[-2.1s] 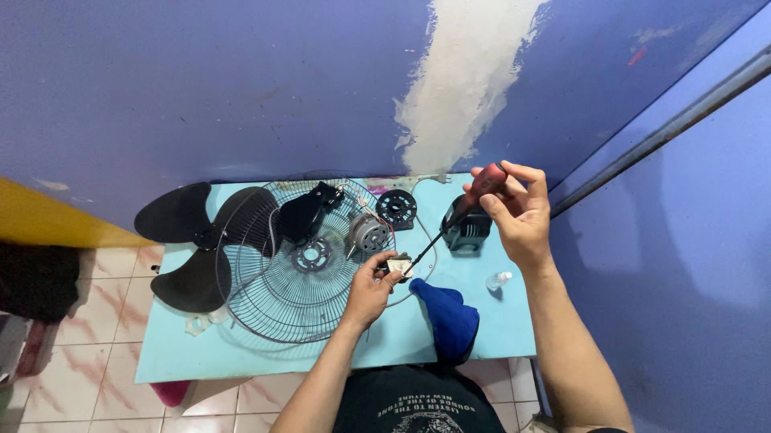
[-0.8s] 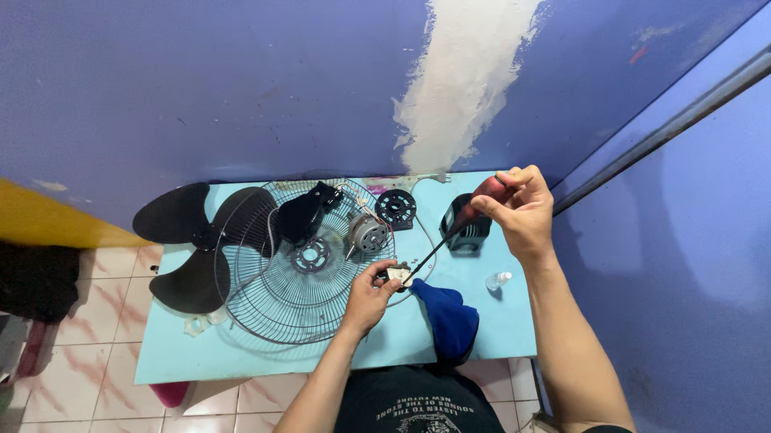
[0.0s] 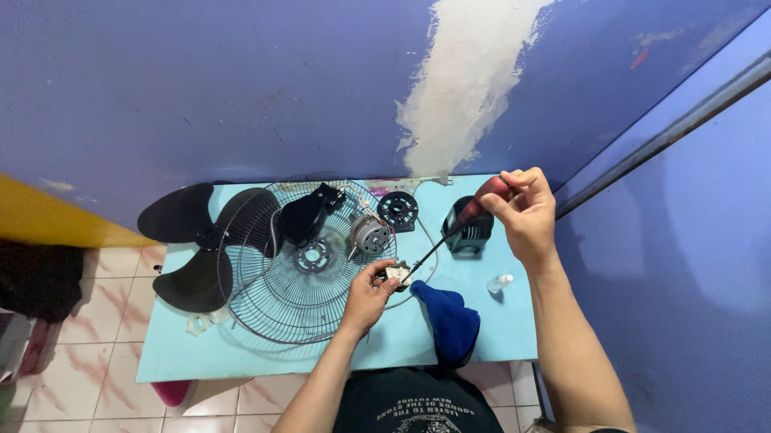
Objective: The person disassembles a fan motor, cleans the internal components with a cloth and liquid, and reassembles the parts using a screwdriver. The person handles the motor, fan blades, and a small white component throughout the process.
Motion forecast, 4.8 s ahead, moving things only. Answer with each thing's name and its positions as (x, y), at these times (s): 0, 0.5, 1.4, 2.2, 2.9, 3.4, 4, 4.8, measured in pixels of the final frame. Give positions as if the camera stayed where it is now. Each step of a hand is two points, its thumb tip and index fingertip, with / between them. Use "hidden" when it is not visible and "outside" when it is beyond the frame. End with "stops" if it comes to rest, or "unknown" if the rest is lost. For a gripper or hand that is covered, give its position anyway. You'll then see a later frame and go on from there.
small white and black gearbox component: (396, 275) (395, 274) (393, 273) (394, 273) (395, 273) (396, 273) (396, 273) (384, 266)
left hand: (397, 280)/(395, 262) (396, 278)/(394, 261) (394, 278)/(392, 260) (395, 279)/(393, 261) (397, 278)/(394, 260) (397, 278)/(394, 260) (398, 277)/(395, 259) (385, 269)/(382, 252)
right hand: (483, 192)/(504, 184) (490, 206)/(505, 187) (487, 204)/(501, 185) (487, 206)/(502, 185) (480, 195)/(500, 174) (490, 201)/(503, 180) (484, 205)/(499, 182) (492, 197)/(508, 176)

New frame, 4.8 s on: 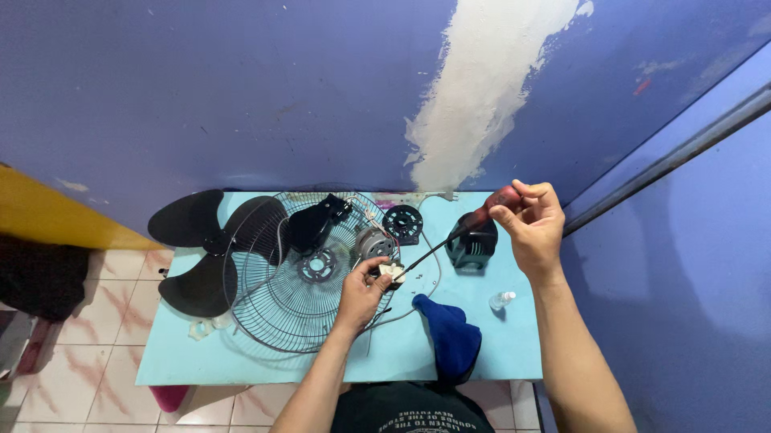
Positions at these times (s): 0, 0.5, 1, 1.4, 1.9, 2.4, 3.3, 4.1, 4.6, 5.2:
red-handled screwdriver: (466, 225) (466, 222) (469, 219) (471, 220) (486, 213) (488, 219) (456, 224) (452, 258) (449, 246) (443, 240)
small white and black gearbox component: (389, 274) (385, 267) (388, 267) (388, 267) (379, 254) (375, 254) (381, 254) (394, 270) (397, 279) (392, 276)
left hand: (391, 277)/(388, 260) (388, 272)/(385, 254) (391, 272)/(389, 253) (394, 274)/(390, 253) (388, 265)/(368, 236) (386, 265)/(369, 243) (375, 260)/(386, 253) (411, 277)/(395, 259) (413, 297)/(402, 265) (407, 298)/(394, 258)
right hand: (497, 207)/(513, 188) (499, 207)/(517, 188) (498, 207)/(520, 183) (497, 206)/(520, 185) (516, 220)/(537, 192) (528, 232)/(543, 211) (457, 269)/(471, 266) (452, 300)/(457, 296) (446, 293)/(453, 292) (419, 291)/(420, 290)

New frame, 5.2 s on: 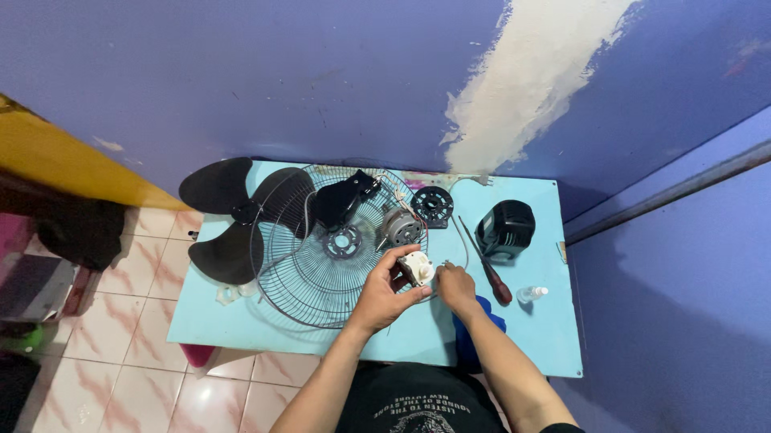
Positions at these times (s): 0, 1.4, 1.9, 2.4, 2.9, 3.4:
small white and black gearbox component: (416, 268) (433, 269) (433, 270) (423, 262) (415, 254) (407, 254)
left hand: (429, 293)/(419, 249) (447, 286)/(426, 252) (447, 286)/(427, 255) (447, 281)/(422, 247) (433, 271)/(414, 239) (427, 267)/(412, 235)
right hand: (439, 278)/(439, 277) (458, 285)/(458, 272) (451, 284)/(449, 275) (476, 265)/(473, 258) (492, 288)/(497, 279) (491, 273)/(503, 263)

